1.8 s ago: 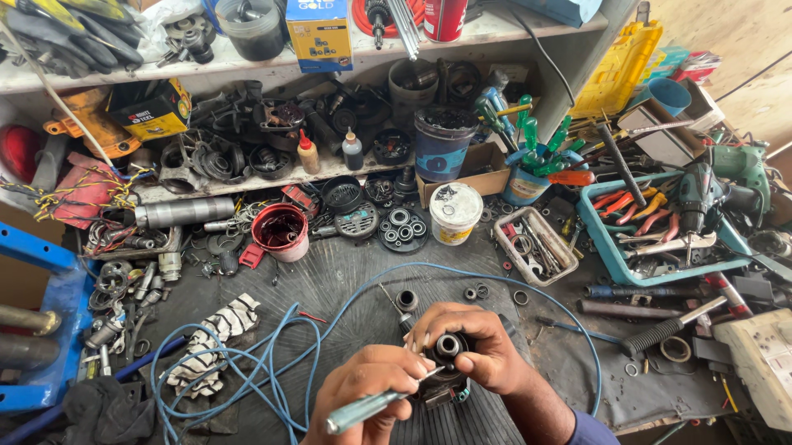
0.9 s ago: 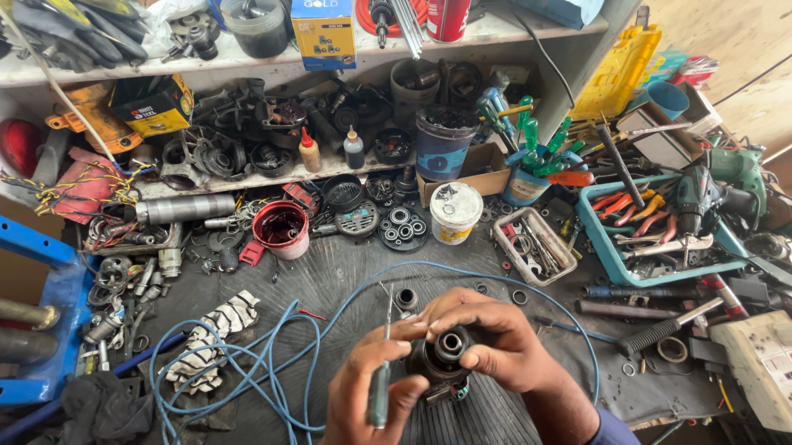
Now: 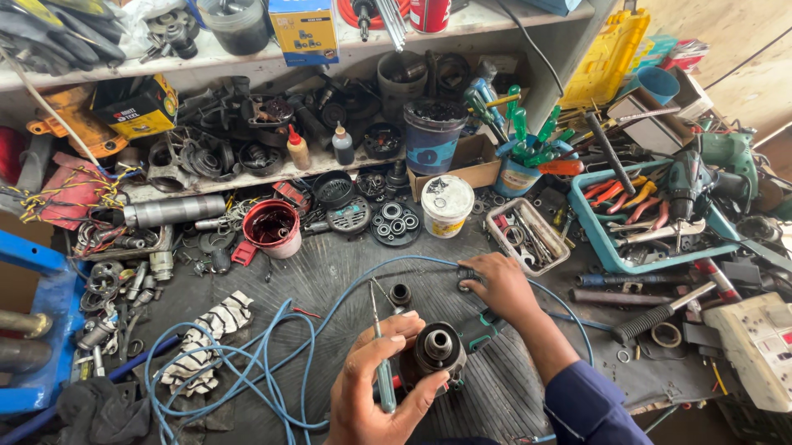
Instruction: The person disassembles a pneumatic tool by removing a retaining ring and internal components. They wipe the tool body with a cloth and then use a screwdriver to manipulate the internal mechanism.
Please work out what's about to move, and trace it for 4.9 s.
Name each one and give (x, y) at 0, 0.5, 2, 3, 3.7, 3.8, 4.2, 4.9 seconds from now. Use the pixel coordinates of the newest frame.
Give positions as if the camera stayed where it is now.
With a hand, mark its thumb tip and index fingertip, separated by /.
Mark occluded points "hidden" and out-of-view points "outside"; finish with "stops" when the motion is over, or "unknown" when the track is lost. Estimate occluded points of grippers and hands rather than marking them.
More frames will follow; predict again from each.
green-handled screwdriver: (384, 365) (386, 367) (367, 375) (395, 348) (353, 345) stops
black-and-white striped cloth: (208, 341) (208, 341) (208, 341) (208, 341) (208, 341) (208, 341) (224, 330) (304, 383)
left hand: (443, 376)/(396, 339) (444, 378)/(396, 344) (379, 383)/(392, 350) (446, 387)/(414, 325) (226, 318)/(230, 308) (190, 306)/(191, 293) (224, 306)/(221, 302) (291, 382)/(289, 389)
right hand: (464, 286)/(463, 264) (452, 282)/(455, 257) (462, 374)/(473, 363) (463, 293)/(468, 282) (423, 364)/(432, 330) (423, 362)/(432, 328) (424, 372)/(433, 333) (415, 377)/(421, 342)

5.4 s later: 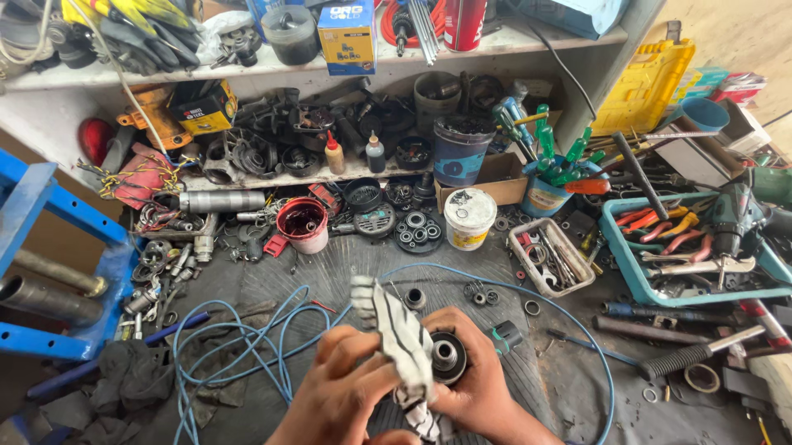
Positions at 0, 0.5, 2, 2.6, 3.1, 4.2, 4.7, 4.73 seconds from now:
green-handled screwdriver: hidden hidden (360, 381) (364, 343) (445, 309) (364, 407) hidden hidden
black-and-white striped cloth: (400, 346) (414, 373) (407, 366) (411, 357) (404, 384) (410, 350) stops
left hand: (414, 436)/(394, 371) (409, 367)/(413, 354) (382, 385)/(350, 365) (386, 350)/(362, 329) (453, 336)/(444, 295) (400, 407)/(365, 390) (458, 417)/(445, 414) (459, 418)/(447, 419)
right hand: (415, 381)/(424, 341) (434, 390)/(439, 325) (412, 396)/(423, 338) (410, 379)/(426, 322) (413, 401)/(455, 295) (430, 398)/(430, 338) (416, 405)/(433, 328) (415, 403)/(434, 326)

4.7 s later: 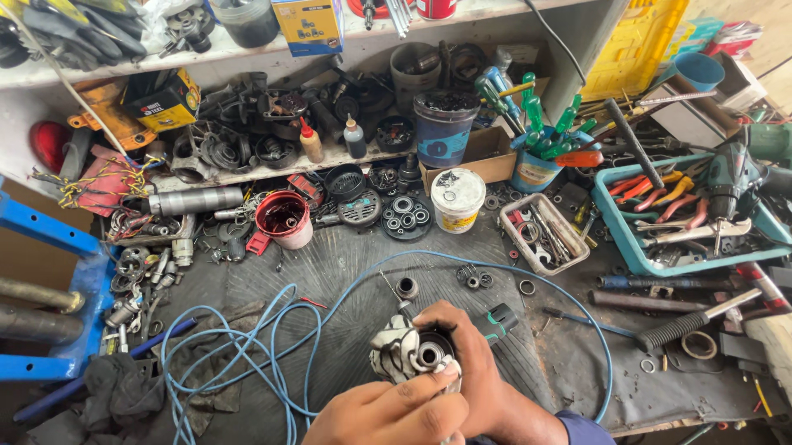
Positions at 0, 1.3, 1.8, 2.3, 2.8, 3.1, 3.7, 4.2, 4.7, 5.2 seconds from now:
dark corded hammer drill: (431, 355) (436, 359) (440, 360) (444, 360) (448, 361) hidden hidden hidden hidden hidden
green-handled screwdriver: hidden (365, 381) (333, 300) (391, 352) outside (411, 372) (400, 397) (394, 387) (412, 393) (442, 396)
black-and-white striped cloth: (398, 352) (395, 374) (413, 357) (432, 394) (422, 363) (427, 406) (405, 393) (423, 352) (415, 344) (419, 342)
left hand: (455, 420)/(442, 422) (371, 392)/(366, 361) (375, 343)/(356, 298) (424, 369)/(422, 337) (343, 399)/(354, 386) (437, 387)/(436, 340) (426, 352)/(412, 333) (437, 366)/(421, 336) (431, 361)/(415, 348) (427, 367)/(440, 340)
right hand: (409, 401)/(425, 320) (426, 396)/(439, 308) (455, 363)/(430, 300) (474, 371)/(434, 315) (442, 381)/(437, 318) (432, 376)/(446, 312) (432, 356)/(443, 308) (453, 362)/(462, 297) (462, 357)/(458, 291) (506, 356)/(481, 278)

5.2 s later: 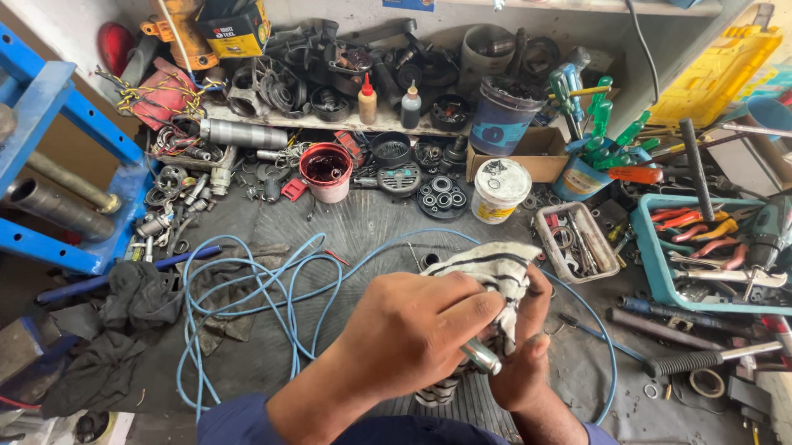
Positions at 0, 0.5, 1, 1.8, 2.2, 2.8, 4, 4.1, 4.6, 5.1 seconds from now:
dark corded hammer drill: hidden (477, 339) (476, 328) (461, 355) (467, 356) (463, 350) (468, 348) (469, 352) (464, 346) (477, 354)
green-handled screwdriver: (480, 356) (323, 235) (432, 391) (351, 292) (358, 289) (365, 287) (360, 296) (387, 299) (367, 307) (366, 321)
black-and-white striped cloth: (489, 290) (405, 269) (441, 312) (396, 298) (396, 298) (396, 298) (420, 310) (406, 311) (399, 283) (452, 298)
left hand: (467, 327)/(490, 303) (359, 218)/(358, 207) (433, 349)/(443, 330) (344, 297)/(355, 282) (428, 390)/(424, 375) (367, 307)/(361, 292) (374, 300)/(393, 286) (402, 296)/(390, 282) (381, 303)/(385, 282) (368, 343)/(385, 318)
right hand: (541, 337)/(522, 263) (546, 366)/(510, 272) (542, 351)/(499, 266) (552, 382)/(507, 303) (550, 382)/(502, 302) (548, 379)/(506, 295) (443, 359)/(473, 321) (445, 360)/(476, 320) (436, 383)/(478, 316) (442, 369)/(487, 316)

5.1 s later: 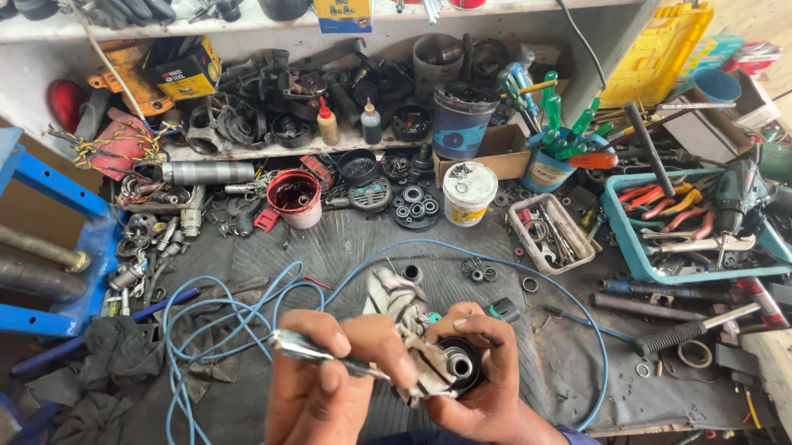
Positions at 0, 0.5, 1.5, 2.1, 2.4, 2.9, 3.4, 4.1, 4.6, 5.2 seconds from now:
dark corded hammer drill: (457, 366) (454, 360) (452, 360) (448, 356) (455, 371) (447, 353) (449, 338) (469, 358) (458, 339) (451, 337)
green-handled screwdriver: (328, 357) (395, 408) (406, 327) (394, 342) (426, 347) (481, 383) (548, 427) (408, 373) (423, 425) (411, 399)
black-and-white striped cloth: (406, 324) (396, 323) (425, 376) (419, 327) (432, 346) (413, 321) (401, 335) (396, 336) (392, 336) (419, 343)
left hand: (331, 381)/(349, 350) (440, 406)/(406, 380) (436, 346)/(425, 326) (417, 361)/(405, 339) (452, 355)/(452, 333) (452, 439)/(455, 431) (526, 398)/(510, 400) (440, 348)/(435, 337) (448, 395)/(453, 387) (481, 404)/(472, 398)
right hand: (425, 386)/(461, 327) (428, 384)/(459, 320) (429, 382)/(477, 284) (431, 380)/(473, 283) (426, 398)/(473, 292) (419, 414)/(475, 294) (468, 315)/(475, 290) (449, 365)/(512, 274) (433, 370)/(492, 280) (470, 369)/(487, 268)

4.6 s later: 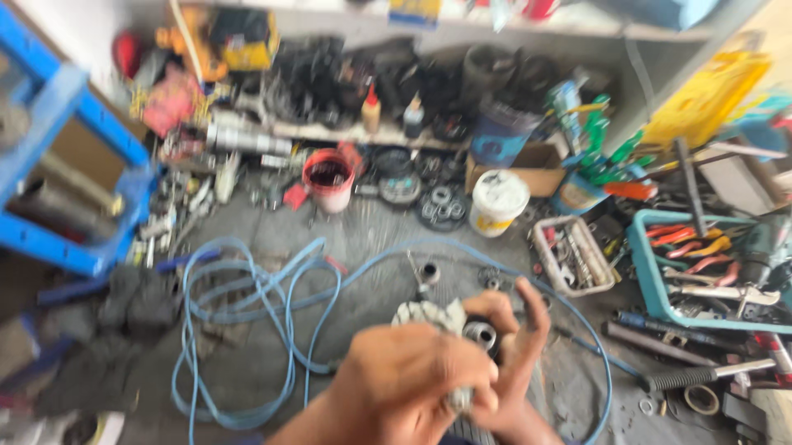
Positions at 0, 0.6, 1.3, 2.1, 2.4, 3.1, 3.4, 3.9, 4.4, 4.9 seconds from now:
dark corded hammer drill: (478, 337) (474, 333) (450, 342) (445, 361) (449, 368) (455, 379) (448, 356) (456, 335) (436, 312) (399, 311)
green-handled screwdriver: (459, 399) (420, 389) (405, 385) (180, 318) (38, 275) (341, 334) (358, 318) (346, 317) (346, 317) hidden
black-and-white striped cloth: (427, 318) (449, 329) (419, 357) (165, 261) (83, 212) (165, 272) stops
green cordless drill: (422, 326) (422, 326) (422, 326) (422, 326) (422, 326) (422, 326) (422, 326) (422, 326) (468, 354) (490, 310)
left hand: (471, 383)/(481, 375) (502, 398)/(496, 390) (404, 392)/(412, 361) (108, 261)/(89, 252) (95, 242)/(71, 220) (339, 341)/(349, 321) (351, 325)/(360, 310) (446, 392)/(439, 296) (447, 353)/(437, 299) (352, 301)/(383, 285)
right hand: (449, 363)/(521, 286) (490, 366)/(518, 273) (531, 362)/(523, 266) (539, 411)/(528, 307) (559, 424)/(530, 317) (586, 444)/(532, 328) (568, 383)/(516, 286) (557, 351)/(499, 272) (456, 389)/(469, 340) (486, 347)/(490, 311)

